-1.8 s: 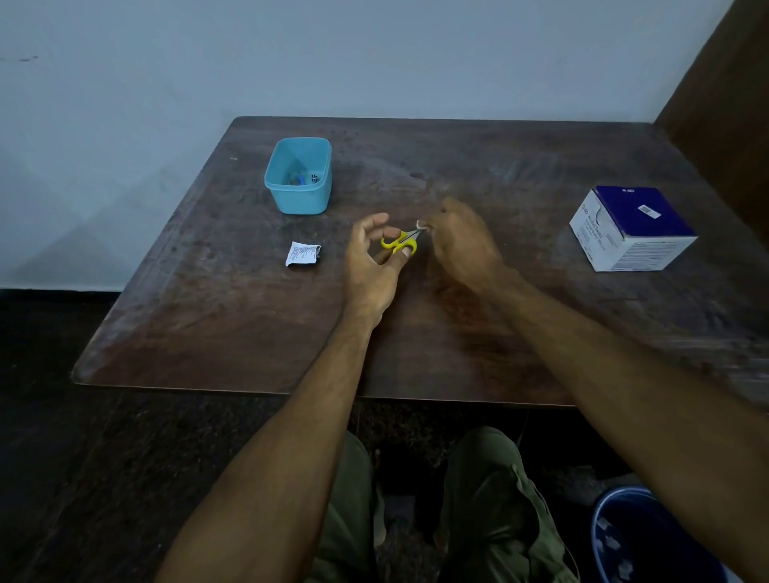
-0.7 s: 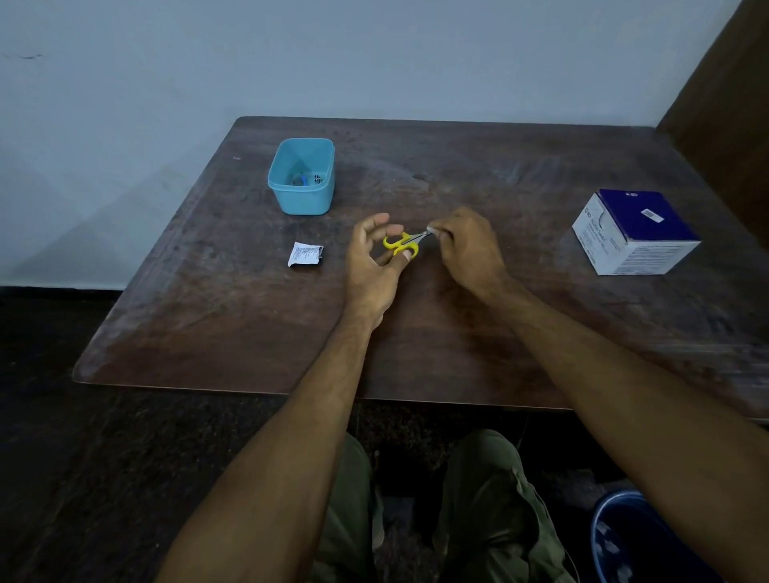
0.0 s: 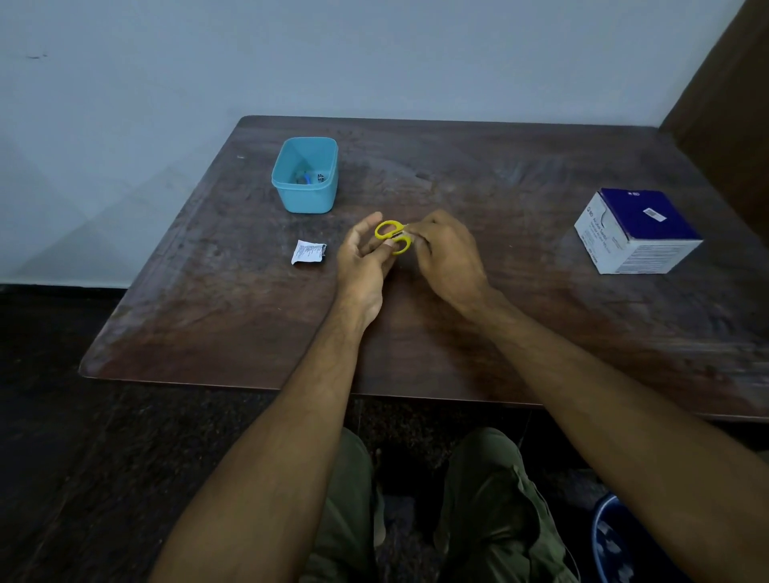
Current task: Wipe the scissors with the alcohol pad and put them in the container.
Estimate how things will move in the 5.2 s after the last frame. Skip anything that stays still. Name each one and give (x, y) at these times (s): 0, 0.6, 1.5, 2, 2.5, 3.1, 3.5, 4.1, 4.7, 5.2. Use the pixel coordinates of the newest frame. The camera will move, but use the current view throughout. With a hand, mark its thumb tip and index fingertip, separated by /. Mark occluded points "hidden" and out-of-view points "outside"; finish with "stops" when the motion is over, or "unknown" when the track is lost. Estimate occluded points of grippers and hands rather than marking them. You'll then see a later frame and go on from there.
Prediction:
small yellow-handled scissors: (399, 236) (395, 231) (395, 227) (392, 240) (397, 255) (406, 239) (408, 237) (408, 222) (404, 236) (397, 232)
white alcohol pad: (410, 237) (402, 240) hidden hidden hidden hidden (416, 226) (417, 216) (415, 230) (410, 226)
left hand: (395, 244)/(384, 220) (380, 234)/(376, 223) (384, 239)/(376, 224) (399, 241)/(389, 228) (398, 249)/(367, 222) (399, 242)/(376, 223) (395, 238)/(389, 225) (376, 226)/(385, 227) (395, 240)/(389, 223) (391, 241)/(379, 222)
right hand: (416, 236)/(401, 231) (411, 243)/(398, 235) (391, 257)/(386, 259) (399, 233)/(393, 231) (398, 243)/(394, 236) (410, 235)/(414, 232) (426, 229)/(416, 232) (417, 218)/(414, 219) (423, 241)/(414, 233) (420, 239)/(418, 237)

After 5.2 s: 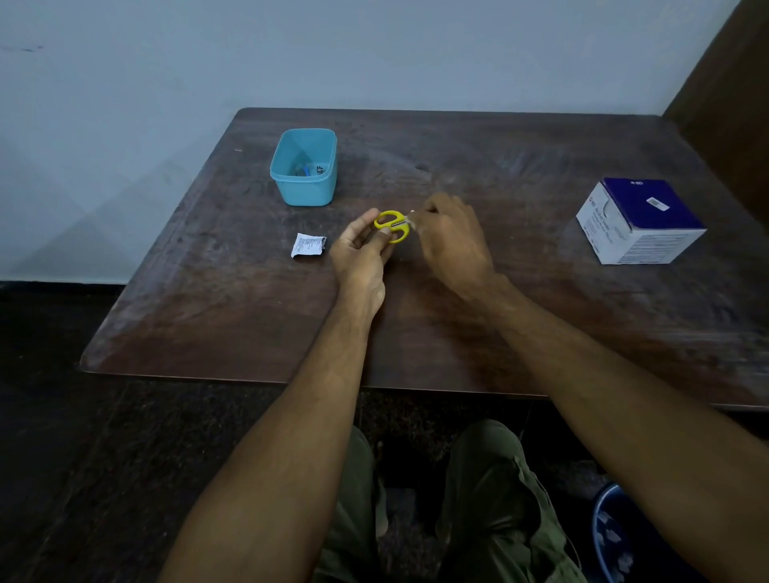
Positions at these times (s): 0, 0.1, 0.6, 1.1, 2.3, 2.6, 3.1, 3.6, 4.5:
small yellow-handled scissors: (398, 224) (396, 223) (397, 219) (389, 228) (387, 222) (365, 210) (292, 135) hidden hidden
white alcohol pad: (411, 218) (408, 218) (393, 232) (391, 210) (409, 191) (377, 176) (338, 135) (361, 164) (350, 213)
left hand: (392, 232)/(380, 213) (390, 232)/(378, 213) (386, 232)/(374, 212) (389, 234)/(373, 215) (385, 233)/(367, 218) (372, 222)/(355, 210) (303, 140)/(294, 127) (320, 170)/(307, 163) (302, 232)/(294, 230)
right hand: (421, 230)/(418, 229) (413, 225)/(414, 229) (395, 248)/(398, 248) (402, 232)/(403, 224) (413, 192)/(405, 193) (385, 180)/(377, 178) (339, 134)/(335, 138) (362, 163)/(359, 165) (355, 212)/(350, 209)

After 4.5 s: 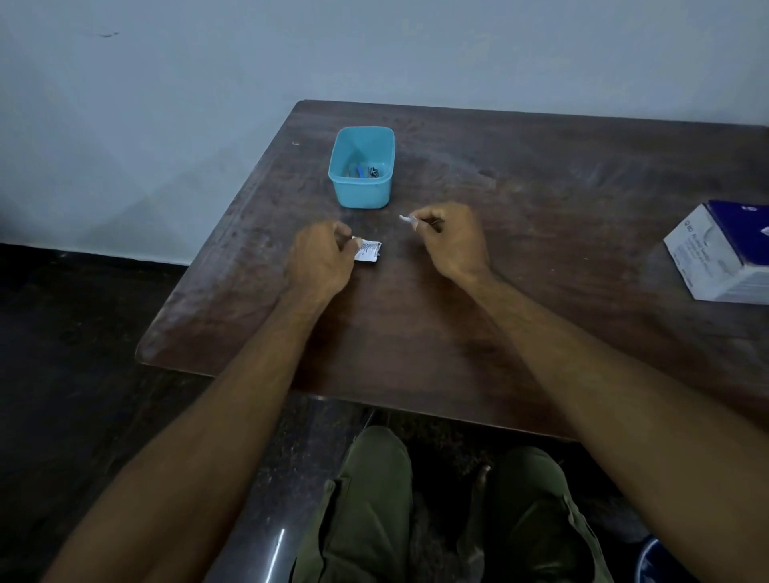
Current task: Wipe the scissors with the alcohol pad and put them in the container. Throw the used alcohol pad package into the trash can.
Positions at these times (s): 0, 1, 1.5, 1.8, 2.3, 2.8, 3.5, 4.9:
white alcohol pad package: (367, 250) (375, 265) (385, 271) (398, 277) (419, 291) (446, 295) (475, 300) (587, 325)
left hand: (356, 236)/(348, 233) (368, 246)/(370, 248) (379, 266)/(378, 257) (391, 274)/(392, 265) (395, 284)/(409, 279) (432, 290)/(432, 279) (464, 297)/(463, 288) (569, 324)/(587, 314)
right hand: (415, 219)/(410, 216) (392, 260)/(374, 250) (405, 268)/(390, 254) (402, 273)/(408, 263) (430, 287)/(423, 280) (460, 283)/(446, 273) (471, 298)/(473, 293) (588, 323)/(581, 311)

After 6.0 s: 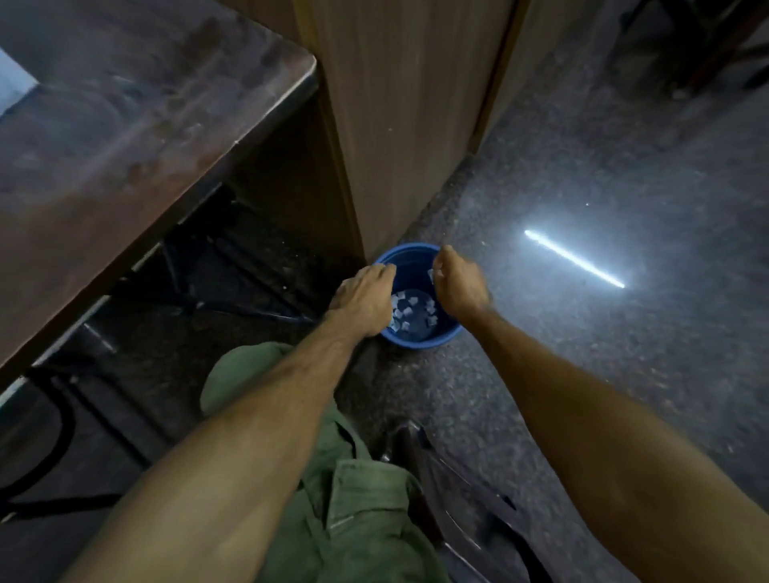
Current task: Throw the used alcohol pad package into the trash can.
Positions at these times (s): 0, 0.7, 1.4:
right hand: (440, 268)/(440, 270) (433, 285)/(429, 284) (420, 289)/(417, 292)

